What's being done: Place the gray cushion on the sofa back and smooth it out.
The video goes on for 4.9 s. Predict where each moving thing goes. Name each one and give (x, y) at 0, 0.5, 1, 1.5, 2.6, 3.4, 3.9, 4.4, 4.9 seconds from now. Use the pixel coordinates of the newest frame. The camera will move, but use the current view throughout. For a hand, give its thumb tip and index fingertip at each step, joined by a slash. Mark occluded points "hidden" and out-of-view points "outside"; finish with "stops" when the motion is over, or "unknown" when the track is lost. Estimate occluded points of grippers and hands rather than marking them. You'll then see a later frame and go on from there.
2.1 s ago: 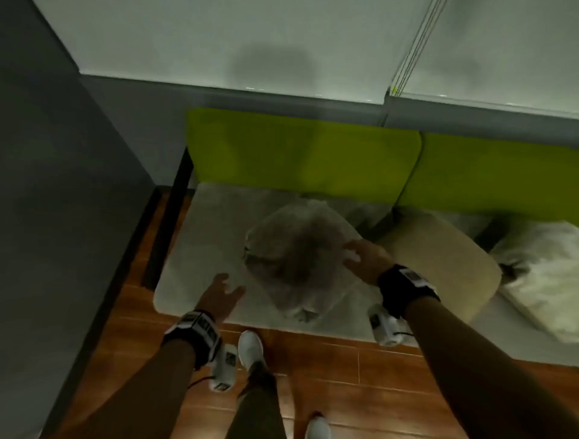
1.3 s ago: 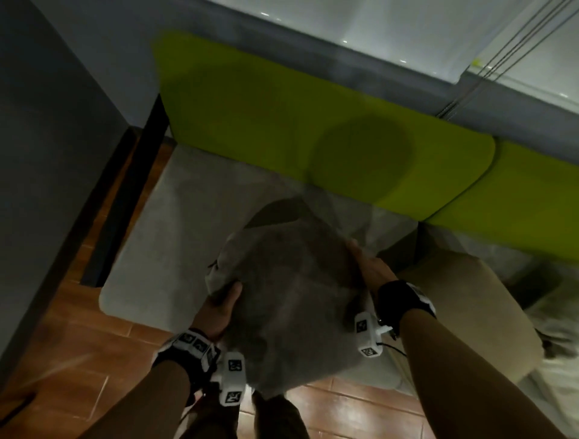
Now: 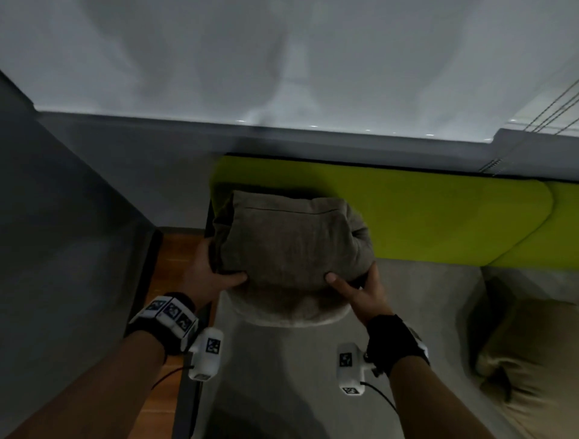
gray cushion: (289, 256) (288, 262) (292, 262) (283, 262) (300, 268) (285, 262) (288, 245) (285, 259) (291, 255)
left hand: (247, 277)/(227, 240) (255, 281)/(235, 241) (258, 284)/(232, 245) (221, 240)/(223, 243) (231, 244)/(225, 236) (181, 193)/(172, 178) (286, 235)/(282, 205) (192, 228)/(188, 229) (190, 213)/(193, 220)
right hand: (329, 278)/(354, 253) (327, 269)/(349, 247) (332, 270)/(346, 246) (345, 237)/(344, 238) (396, 225)/(400, 224) (415, 217)/(416, 211) (311, 235)/(323, 204) (377, 249)/(382, 234) (381, 225)/(371, 229)

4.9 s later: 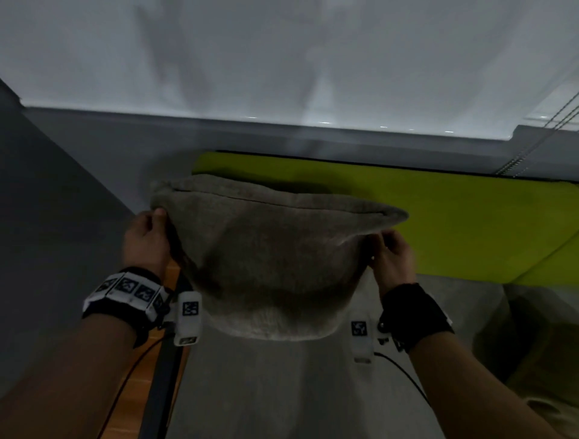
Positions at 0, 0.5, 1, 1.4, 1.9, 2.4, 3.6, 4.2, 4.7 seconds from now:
gray cushion: (270, 258) (255, 255) (253, 253) (255, 249) (266, 258) (266, 253) (261, 264) (270, 266) (262, 263)
left hand: (157, 207)/(165, 217) (243, 286)/(250, 250) (234, 220)/(223, 185) (237, 226)/(221, 193) (286, 260)/(280, 217) (279, 245)/(274, 207) (169, 210)/(157, 198) (172, 225)/(179, 219) (152, 195)/(162, 200)
right hand: (374, 226)/(365, 232) (262, 294)/(267, 259) (341, 215)/(369, 198) (265, 270)/(270, 233) (365, 219)/(381, 211) (305, 271)/(303, 240) (266, 273)/(265, 234) (390, 238)/(409, 225) (374, 224)/(370, 229)

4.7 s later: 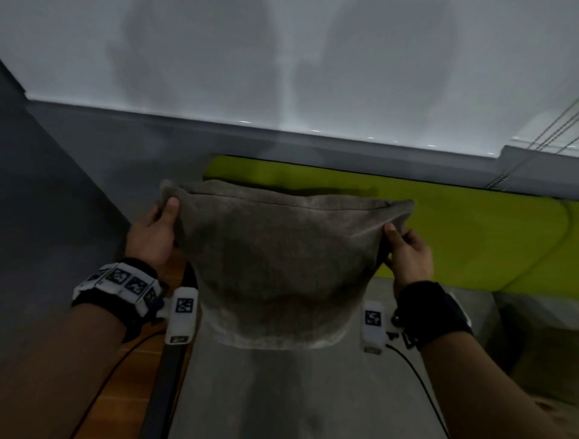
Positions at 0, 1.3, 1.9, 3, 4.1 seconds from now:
gray cushion: (280, 262) (287, 260) (289, 268) (316, 268) (315, 299)
left hand: (176, 191)/(178, 198) (228, 191)/(221, 189) (182, 196)/(185, 196) (228, 283)/(213, 261) (272, 308)/(247, 259)
right hand: (387, 227)/(384, 232) (336, 223)/(338, 203) (412, 226)/(415, 231) (387, 311)/(406, 267) (369, 334)/(383, 293)

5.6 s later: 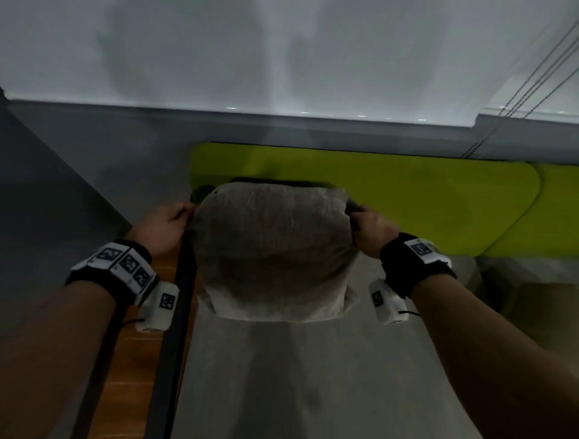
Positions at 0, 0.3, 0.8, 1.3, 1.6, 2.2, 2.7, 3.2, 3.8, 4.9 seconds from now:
gray cushion: (274, 251) (274, 253) (286, 246) (282, 241) (280, 238) (278, 239) (279, 229) (279, 228) (279, 217) (275, 228)
left hand: (192, 211)/(206, 215) (205, 225)/(221, 211) (216, 215)/(222, 203) (176, 170)/(173, 167) (168, 161)/(162, 156) (181, 186)/(179, 180) (273, 233)/(269, 203) (273, 217)/(270, 185) (275, 225)/(269, 192) (269, 222)/(261, 190)
right hand: (350, 230)/(346, 227) (345, 235)/(334, 221) (385, 180)/(395, 178) (391, 190)/(400, 189) (405, 182)/(411, 177) (406, 198)/(400, 200) (278, 251)/(280, 218) (386, 193)/(386, 198) (297, 233)/(298, 202) (392, 212)/(385, 216)

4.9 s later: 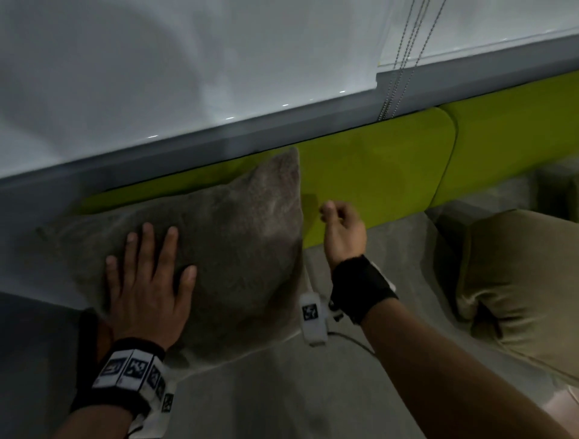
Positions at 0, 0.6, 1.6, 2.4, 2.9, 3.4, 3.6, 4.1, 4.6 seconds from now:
gray cushion: (199, 272) (210, 271) (235, 269) (232, 269) (224, 274) (222, 282) (222, 275) (223, 273) (209, 269)
left hand: (188, 269)/(169, 233) (183, 275)/(164, 237) (134, 254)/(123, 227) (36, 241)/(38, 262) (72, 265)/(88, 258) (87, 259)/(73, 234) (206, 262)/(206, 231) (174, 351)/(132, 305) (163, 345)/(104, 311)
right hand: (324, 205)/(319, 211) (281, 178)/(296, 157) (213, 261)/(222, 215) (216, 267)/(226, 216) (170, 329)/(155, 281) (304, 186)/(336, 170) (297, 180)/(303, 188) (278, 312)/(290, 243) (250, 309)/(274, 244)

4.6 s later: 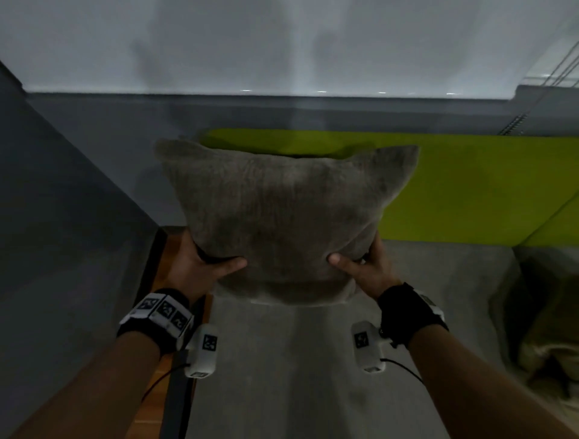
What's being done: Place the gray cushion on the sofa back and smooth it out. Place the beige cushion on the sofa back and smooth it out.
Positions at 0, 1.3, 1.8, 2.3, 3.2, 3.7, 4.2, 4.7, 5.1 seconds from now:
gray cushion: (285, 222) (314, 259) stops
beige cushion: (554, 348) (554, 348) (570, 382) (550, 237) (534, 248) (526, 244) (519, 244) (516, 246) (529, 244)
left hand: (246, 262)/(210, 218) outside outside outside/(542, 241) outside outside outside/(571, 200) outside/(573, 202) outside/(572, 202)
right hand: (328, 259)/(357, 216) outside outside outside outside outside outside outside outside

